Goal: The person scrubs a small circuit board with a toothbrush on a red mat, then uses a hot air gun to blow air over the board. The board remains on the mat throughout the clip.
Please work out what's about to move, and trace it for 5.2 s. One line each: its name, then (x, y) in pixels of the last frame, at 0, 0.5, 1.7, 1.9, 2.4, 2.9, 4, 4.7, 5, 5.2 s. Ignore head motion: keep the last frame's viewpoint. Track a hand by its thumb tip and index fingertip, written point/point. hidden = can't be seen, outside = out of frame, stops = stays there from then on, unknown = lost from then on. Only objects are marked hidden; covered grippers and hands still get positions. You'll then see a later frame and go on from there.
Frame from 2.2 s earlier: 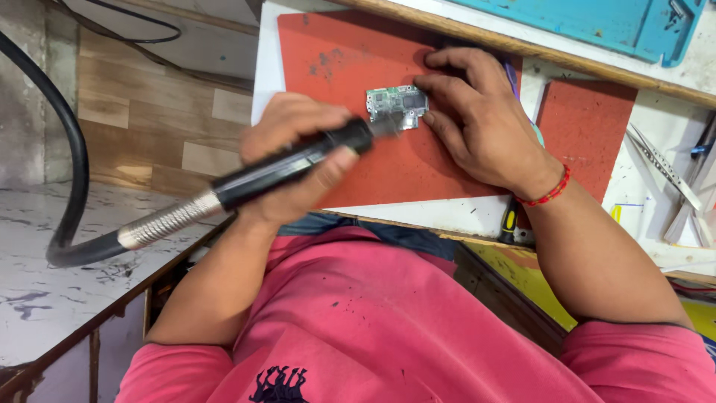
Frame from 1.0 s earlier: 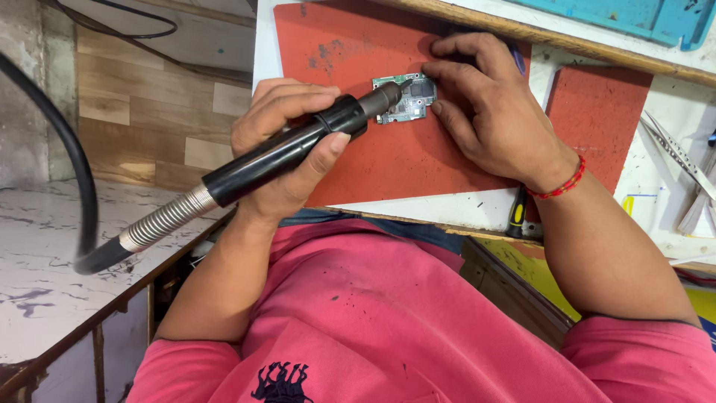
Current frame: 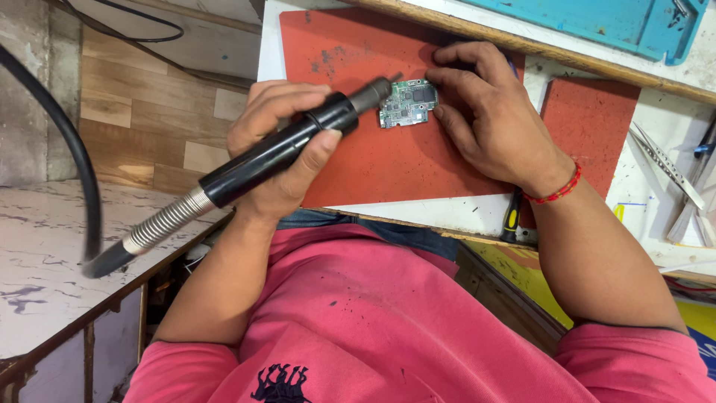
black hot air gun: (275, 152) (288, 160) (268, 167) (270, 158) (267, 162) (273, 168) (281, 171) (279, 139) (291, 145) (291, 145)
left hand: (345, 140)/(330, 106) (357, 155)/(344, 118) (338, 157)/(323, 123) (334, 149)/(318, 112) (337, 146)/(319, 111) (341, 152)/(325, 121) (345, 163)/(331, 123) (349, 133)/(339, 98) (357, 140)/(348, 104) (354, 132)/(341, 95)
right hand: (437, 111)/(430, 71) (438, 111)/(430, 72) (431, 130)/(425, 75) (428, 130)/(424, 75) (430, 130)/(423, 76) (435, 131)/(419, 84) (438, 117)/(423, 83) (429, 115)/(431, 77) (434, 115)/(433, 75) (435, 116)/(433, 77)

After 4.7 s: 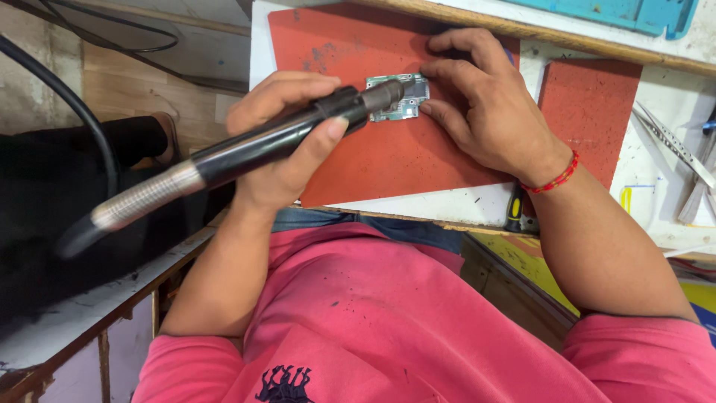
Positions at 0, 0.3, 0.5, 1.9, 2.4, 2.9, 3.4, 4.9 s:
black hot air gun: (274, 140) (286, 146) (286, 146) (277, 152) (269, 162) (255, 146) (260, 144) (288, 163)
left hand: (343, 131)/(332, 96) (352, 137)/(341, 101) (348, 129)/(333, 93) (338, 129)/(325, 102) (328, 144)/(317, 109) (315, 130)/(306, 103) (324, 129)/(314, 97) (354, 154)/(338, 115)
right hand: (425, 108)/(425, 69) (431, 108)/(427, 67) (431, 109)/(427, 69) (431, 106)/(427, 67) (425, 125)/(421, 59) (421, 120)/(421, 69) (429, 122)/(420, 71) (439, 109)/(431, 77)

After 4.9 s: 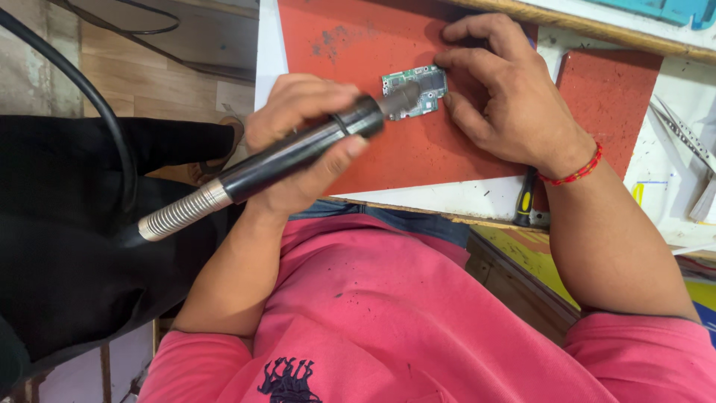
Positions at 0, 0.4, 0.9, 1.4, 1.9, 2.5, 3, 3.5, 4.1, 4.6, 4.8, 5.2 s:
black hot air gun: (296, 151) (290, 160) (263, 146) (267, 146) (264, 143) (279, 161) (281, 155) (290, 160) (288, 164) (298, 171) (299, 170) (290, 165)
left hand: (366, 143)/(350, 101) (355, 143)/(340, 106) (328, 134)/(312, 98) (337, 134)/(320, 97) (327, 124)/(309, 85) (339, 137)/(323, 97) (346, 139)/(330, 99) (356, 142)/(338, 104) (354, 141)/(338, 107) (362, 150)/(343, 109) (359, 149)/(340, 109) (351, 142)/(335, 105)
right hand: (451, 98)/(444, 64) (432, 124)/(424, 72) (437, 119)/(431, 62) (443, 114)/(429, 65) (443, 117)/(428, 70) (442, 111)/(431, 59) (438, 102)/(439, 57) (434, 100)/(427, 60) (438, 99)/(428, 65) (438, 99)/(435, 68) stops

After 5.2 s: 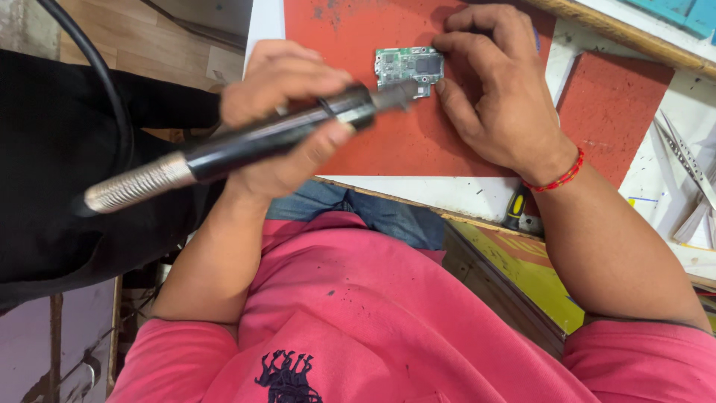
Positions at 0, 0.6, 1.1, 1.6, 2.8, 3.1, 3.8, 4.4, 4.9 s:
black hot air gun: (276, 135) (253, 128) (263, 137) (271, 139) (259, 119) (255, 109) (263, 115) (298, 128) (299, 137)
small green circuit board: (408, 72) (410, 71) (418, 69) stops
left hand: (347, 118)/(333, 75) (331, 111)/(319, 75) (330, 108)/(317, 76) (334, 115)/(321, 76) (325, 104)/(316, 67) (324, 96)/(313, 60) (338, 103)/(318, 63) (369, 126)/(348, 73) (371, 134)/(351, 87)
right hand: (449, 87)/(445, 49) (424, 111)/(422, 48) (428, 103)/(441, 48) (437, 100)/(448, 49) (443, 97)/(442, 47) (449, 98)/(445, 51) (442, 101)/(440, 53) stops

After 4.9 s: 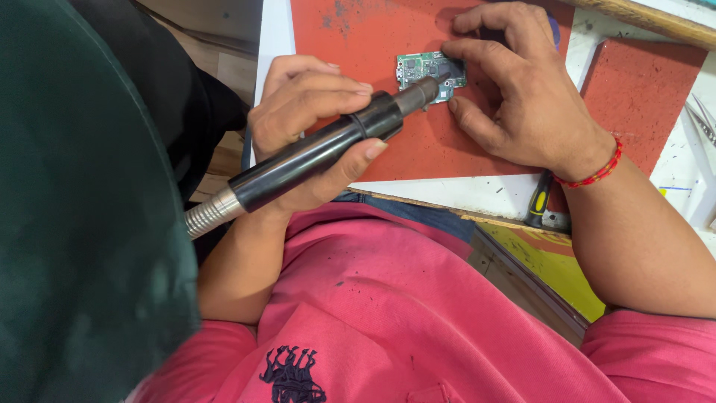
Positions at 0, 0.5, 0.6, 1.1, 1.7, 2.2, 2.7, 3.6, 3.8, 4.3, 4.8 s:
black hot air gun: (313, 153) (306, 148) (313, 154) (311, 160) (291, 135) (285, 149) (298, 152) (253, 149) (232, 145) (259, 154) (265, 160)
small green circuit board: (431, 76) (432, 77) (431, 81) (432, 66) (435, 68) (431, 72) (432, 72) (426, 76) (419, 63) (418, 70) (415, 67)
left hand: (385, 145)/(363, 100) (373, 127)/(348, 86) (378, 129)/(354, 89) (378, 137)/(352, 96) (361, 109)/(345, 77) (359, 141)/(343, 98) (374, 151)/(354, 100) (324, 134)/(304, 102) (309, 137)/(293, 95) (329, 136)/(306, 95) (331, 143)/(310, 99)
right hand: (460, 105)/(450, 52) (463, 101)/(455, 55) (457, 100)/(456, 53) (458, 90)/(462, 43) (458, 91)/(459, 41) (468, 98)/(459, 50) (469, 87)/(460, 45) (457, 88)/(453, 52) (439, 81)/(438, 40) (431, 101)/(421, 41) (438, 100)/(435, 45)

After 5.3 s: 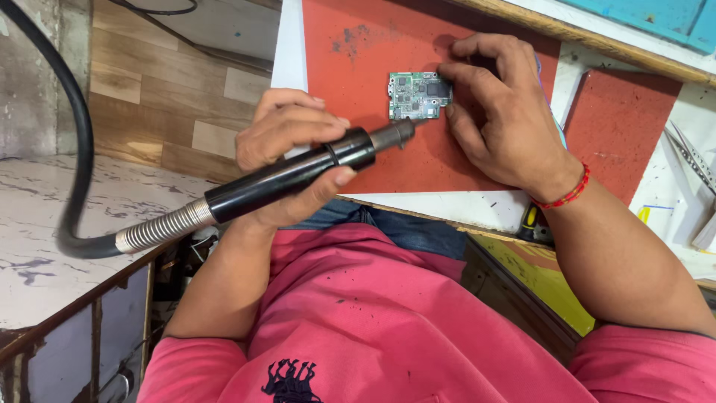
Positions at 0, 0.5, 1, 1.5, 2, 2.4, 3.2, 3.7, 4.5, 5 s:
black hot air gun: (288, 178) (296, 173) (298, 172) (294, 170) (291, 173) (298, 175) (251, 159) (275, 159) (278, 174) (279, 162)
left hand: (350, 166)/(332, 127) (358, 168)/(338, 122) (362, 166)/(342, 117) (360, 161)/(341, 124) (356, 166)/(337, 124) (360, 166)/(342, 118) (308, 141)/(295, 113) (342, 144)/(321, 107) (339, 160)/(326, 124) (344, 158)/(331, 122)
right hand: (454, 109)/(449, 73) (450, 118)/(445, 78) (445, 120)/(443, 79) (445, 121)/(441, 81) (442, 116)/(442, 81) (447, 123)/(444, 88) (446, 111)/(447, 71) (432, 138)/(429, 82) (437, 131)/(431, 77) (440, 132)/(432, 79)

